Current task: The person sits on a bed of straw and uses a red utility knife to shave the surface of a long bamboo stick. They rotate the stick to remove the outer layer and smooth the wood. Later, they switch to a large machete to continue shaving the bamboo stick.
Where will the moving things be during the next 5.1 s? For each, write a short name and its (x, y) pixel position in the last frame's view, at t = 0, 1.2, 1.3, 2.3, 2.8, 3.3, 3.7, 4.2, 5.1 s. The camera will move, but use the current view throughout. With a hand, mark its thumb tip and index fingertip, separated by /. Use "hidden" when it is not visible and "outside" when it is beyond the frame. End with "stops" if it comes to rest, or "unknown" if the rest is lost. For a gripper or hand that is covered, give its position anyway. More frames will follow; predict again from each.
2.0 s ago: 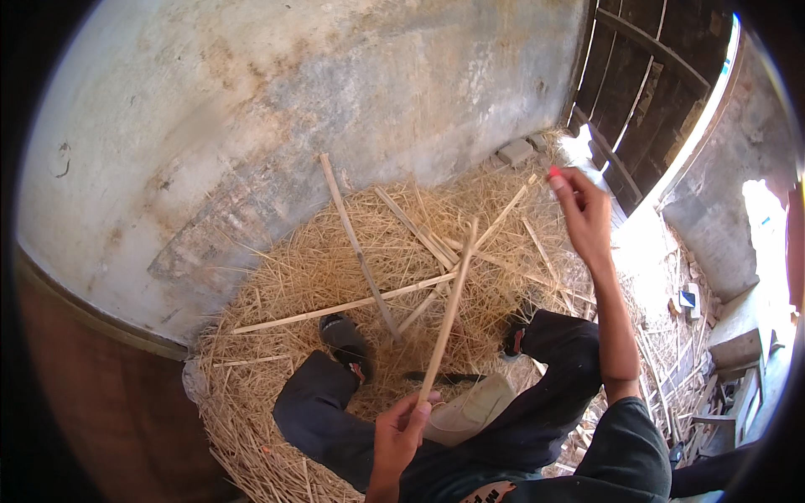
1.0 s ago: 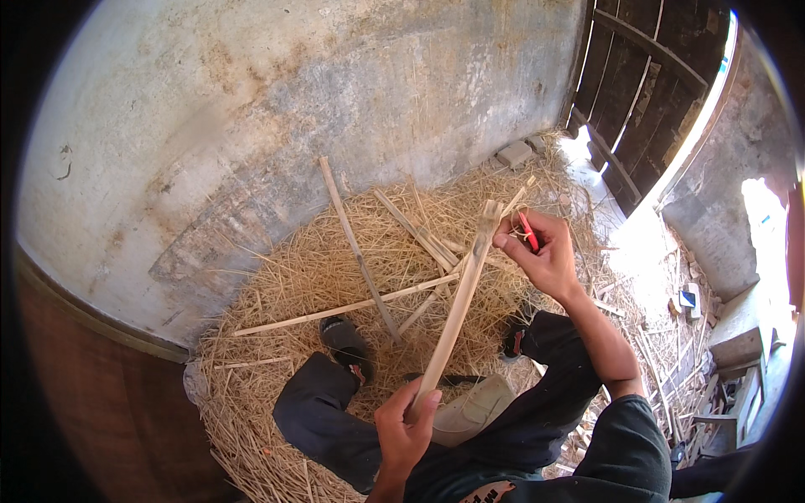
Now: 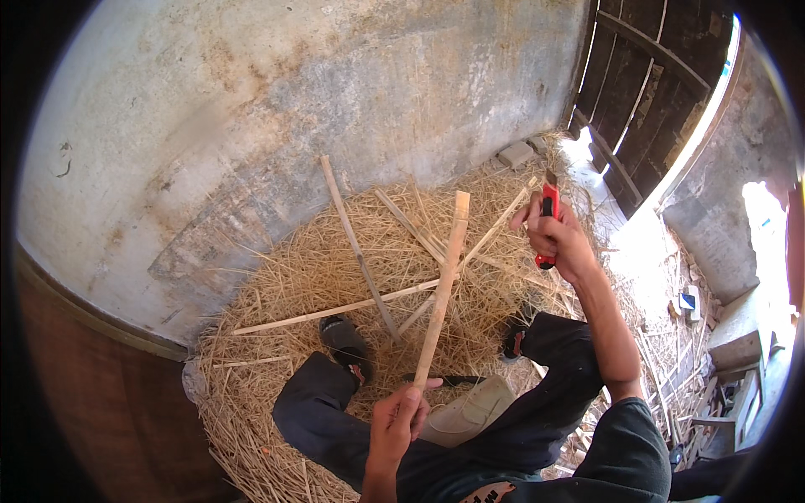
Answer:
long bamboo stick: (439, 308) (470, 306) (472, 297) (438, 270) (436, 270) (447, 309) (447, 312) (386, 298) (372, 305)
red utility knife: (548, 219) (509, 255) (508, 256) (452, 326) (450, 321) (500, 235) (499, 237) (515, 202) (515, 252)
left hand: (415, 388)/(435, 382) (441, 373)/(464, 385) (442, 371)/(462, 382) (429, 361)/(425, 367) (424, 362)/(417, 370) (427, 387)/(423, 396) (428, 392)/(423, 396) (382, 376)/(409, 391) (437, 392)/(427, 363)
right hand: (534, 221)/(530, 219) (481, 278)/(463, 268) (479, 274)/(467, 268) (450, 342)/(455, 315) (450, 335)/(452, 307) (492, 244)/(500, 226) (490, 244)/(498, 226) (511, 210)/(509, 203) (500, 264)/(490, 241)

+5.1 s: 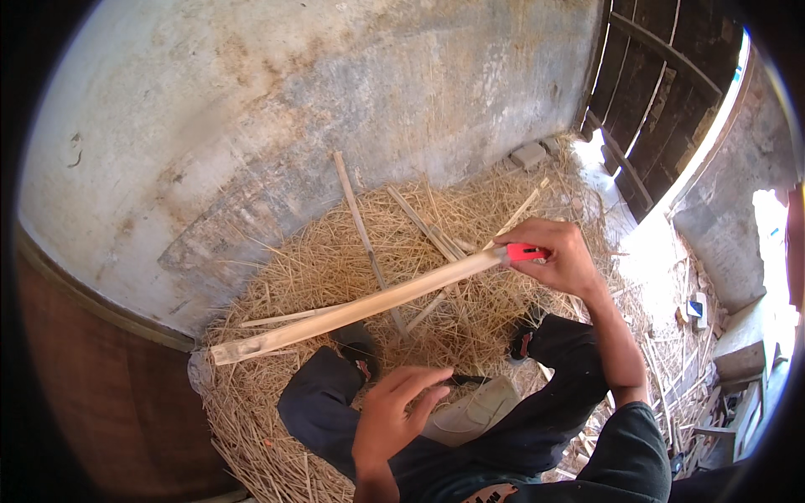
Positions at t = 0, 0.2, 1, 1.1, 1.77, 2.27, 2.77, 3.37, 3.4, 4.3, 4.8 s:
long bamboo stick: (380, 302) (397, 319) (430, 220) (433, 219) (455, 213) (483, 236) (469, 219) (475, 247) (475, 247) (463, 278) (493, 252)
red utility knife: (525, 253) (535, 246) (487, 289) (477, 311) (467, 315) (510, 254) (472, 313) (493, 263) (492, 263) (544, 212) (528, 241)
left hand: (442, 391)/(434, 361) (363, 375)/(333, 355) (420, 359)/(414, 348) (428, 360)/(426, 347) (438, 360)/(434, 344) (453, 378)/(450, 371) (443, 366)/(443, 366) (440, 385)/(438, 387) (439, 386)/(437, 387) (427, 408)/(428, 411) (446, 374)/(440, 365)
right hand: (509, 265)/(500, 241) (520, 259)/(509, 238) (487, 299)/(481, 280) (473, 323)/(471, 301) (465, 332)/(467, 305) (500, 269)/(502, 246) (470, 328)/(473, 300) (491, 275)/(492, 255) (491, 276)/(491, 256) (525, 213)/(513, 215) (494, 259)/(486, 244)

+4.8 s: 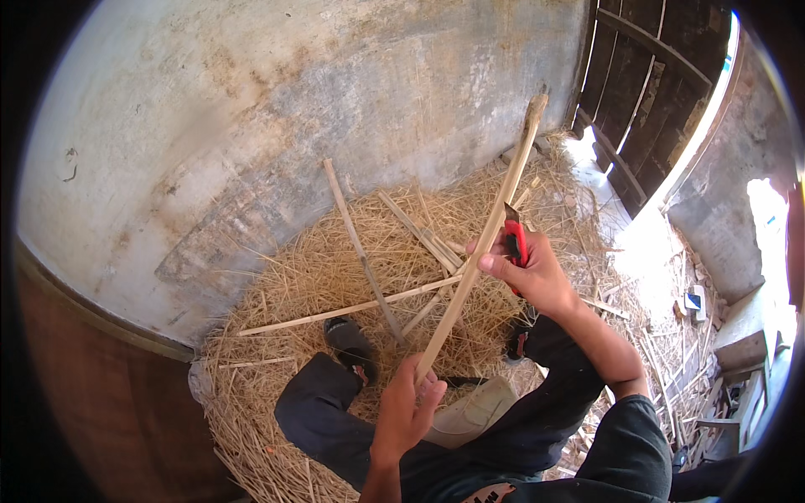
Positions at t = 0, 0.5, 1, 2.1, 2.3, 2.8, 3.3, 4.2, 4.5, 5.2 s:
long bamboo stick: (481, 254) (457, 226) (445, 232) (451, 270) (466, 297) (445, 301) (433, 241) (443, 271) (454, 297) (461, 335)
red utility knife: (514, 241) (467, 309) (450, 332) (485, 258) (520, 199) (536, 202) (446, 334) (464, 279) (494, 221) (559, 152)
left hand: (438, 376)/(432, 367) (427, 356)/(438, 367) (435, 354)/(429, 355) (439, 383)/(433, 392) (441, 402)/(434, 410) (420, 408)/(425, 423) (421, 367)/(434, 385) (427, 389)/(429, 401) (428, 407)/(429, 420) (424, 436)/(424, 435)
right hand: (480, 261)/(473, 246) (464, 325)/(465, 298) (452, 346)/(451, 316) (486, 259)/(488, 242) (513, 204)/(515, 193) (537, 199)/(540, 203) (445, 349)/(446, 323) (464, 289)/(463, 272) (485, 228)/(488, 216) (558, 155)/(555, 160)

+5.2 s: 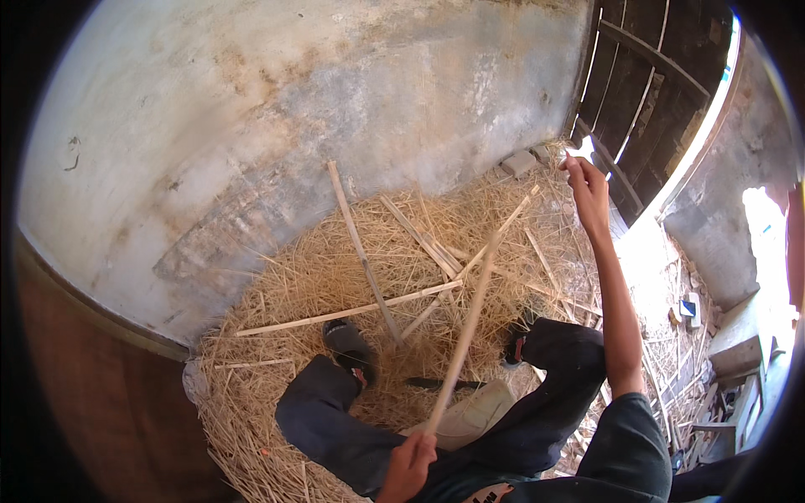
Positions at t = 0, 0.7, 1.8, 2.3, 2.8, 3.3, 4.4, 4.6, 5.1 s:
long bamboo stick: (465, 337) (463, 310) (436, 291) (479, 257) (476, 252) (458, 208) (463, 220) (472, 234) (478, 273)
red utility knife: (565, 161) (538, 217) (541, 240) (510, 252) (518, 227) (457, 333) (468, 307) (489, 266) (519, 207)
left hand: (428, 436)/(428, 436) (431, 405)/(426, 415) (419, 391)/(420, 399) (451, 371)/(444, 358) (447, 382)/(430, 394) (431, 357)/(438, 371) (433, 364)/(433, 381) (436, 373)/(434, 390) (434, 401)/(433, 415)
right hand: (563, 164)/(560, 169) (505, 217)/(508, 208) (531, 250)/(542, 249) (475, 273)/(473, 262) (510, 235)/(498, 234) (455, 349)/(460, 320) (465, 321)/(468, 296) (482, 280)/(485, 262) (515, 212)/(516, 202)

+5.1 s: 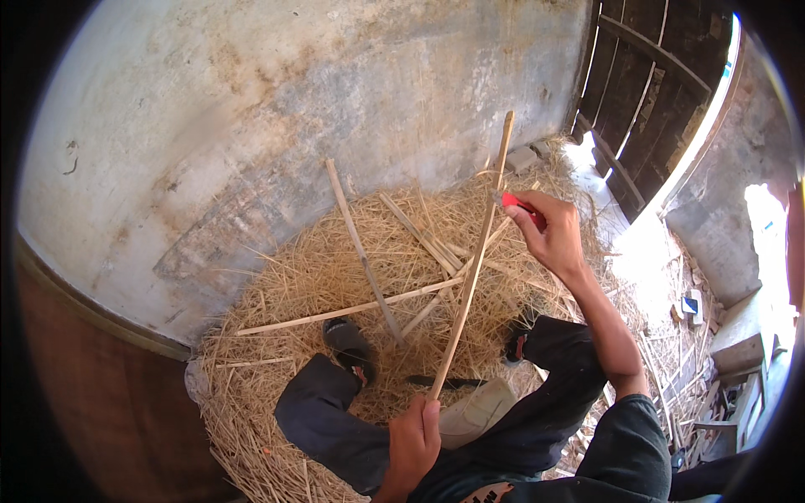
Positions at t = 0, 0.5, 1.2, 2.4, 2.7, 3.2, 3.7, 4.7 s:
long bamboo stick: (474, 272) (471, 290) (438, 260) (429, 253) (429, 221) (433, 213) (435, 219) (467, 253)
red utility knife: (516, 204) (528, 178) (457, 284) (493, 284) (462, 318) (450, 334) (450, 330) (501, 249)
left hand: (431, 401)/(430, 415) (424, 415)/(428, 433) (480, 376)/(477, 365) (433, 360)/(431, 363) (433, 358)/(436, 363) (437, 356)/(433, 361) (438, 355)/(427, 368) (445, 380)/(432, 395)
right hand: (511, 208)/(512, 198) (528, 178)/(520, 187) (444, 297)/(436, 258) (469, 304)/(466, 264) (456, 337)/(456, 310) (450, 349)/(450, 323) (450, 345)/(453, 317) (493, 260)/(495, 243)

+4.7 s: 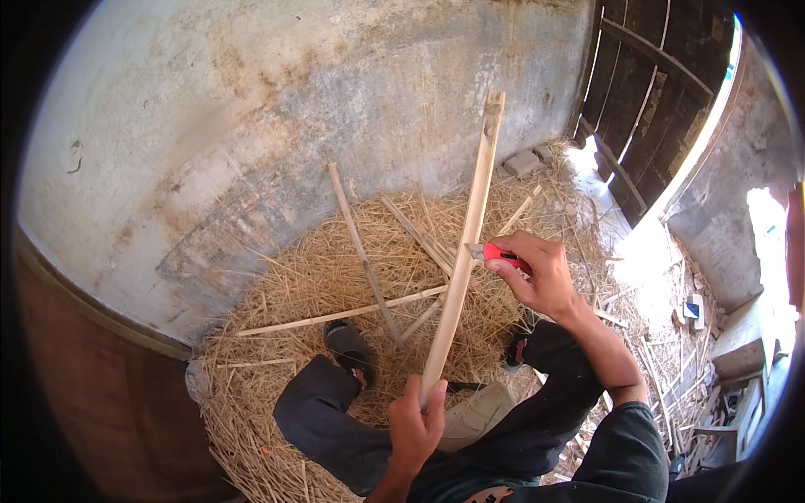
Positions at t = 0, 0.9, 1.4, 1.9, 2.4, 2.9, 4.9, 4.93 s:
long bamboo stick: (465, 258) (460, 291) (463, 245) (456, 241) (450, 221) (444, 232) (471, 272) (470, 275)
red utility knife: (498, 254) (535, 204) (496, 270) (490, 279) (457, 329) (449, 326) (495, 256) (500, 250)
left hand: (442, 384)/(429, 398) (438, 414)/(437, 427) (444, 367)/(457, 382) (439, 350)/(460, 350) (439, 348)/(443, 345) (433, 350)/(433, 353) (446, 360)/(452, 362) (446, 362)/(452, 365)
right hand: (490, 265)/(493, 248) (531, 212)/(534, 214) (466, 286)/(465, 252) (469, 291)/(470, 255) (457, 344)/(455, 318) (450, 339)/(449, 315) (488, 268)/(492, 248) (491, 261)/(495, 242)

